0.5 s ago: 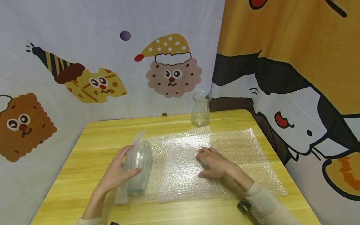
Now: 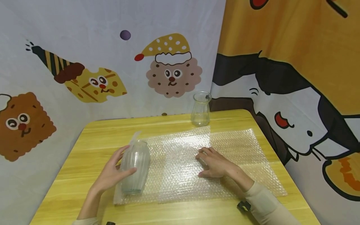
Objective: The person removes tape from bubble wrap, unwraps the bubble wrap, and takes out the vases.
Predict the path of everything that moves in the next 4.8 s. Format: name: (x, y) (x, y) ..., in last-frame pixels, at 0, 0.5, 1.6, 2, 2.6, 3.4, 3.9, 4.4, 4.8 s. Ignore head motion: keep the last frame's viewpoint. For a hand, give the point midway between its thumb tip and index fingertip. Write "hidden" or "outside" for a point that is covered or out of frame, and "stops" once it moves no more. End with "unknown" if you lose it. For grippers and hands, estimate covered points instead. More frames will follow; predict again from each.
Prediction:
left hand: (132, 157) (122, 155) (117, 170) (118, 170) (117, 153) (129, 148) (134, 150) stops

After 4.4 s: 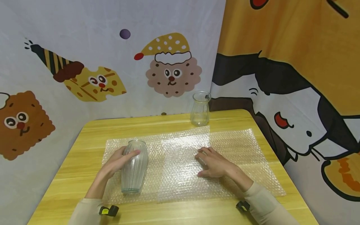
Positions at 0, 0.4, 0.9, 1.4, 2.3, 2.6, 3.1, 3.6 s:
ribbed glass vase: (134, 166) (134, 166) (135, 164) (141, 149) (156, 119) (161, 115) (167, 113) hidden
left hand: (133, 149) (134, 149) (134, 146) (137, 131) (152, 106) (158, 103) (165, 103) unknown

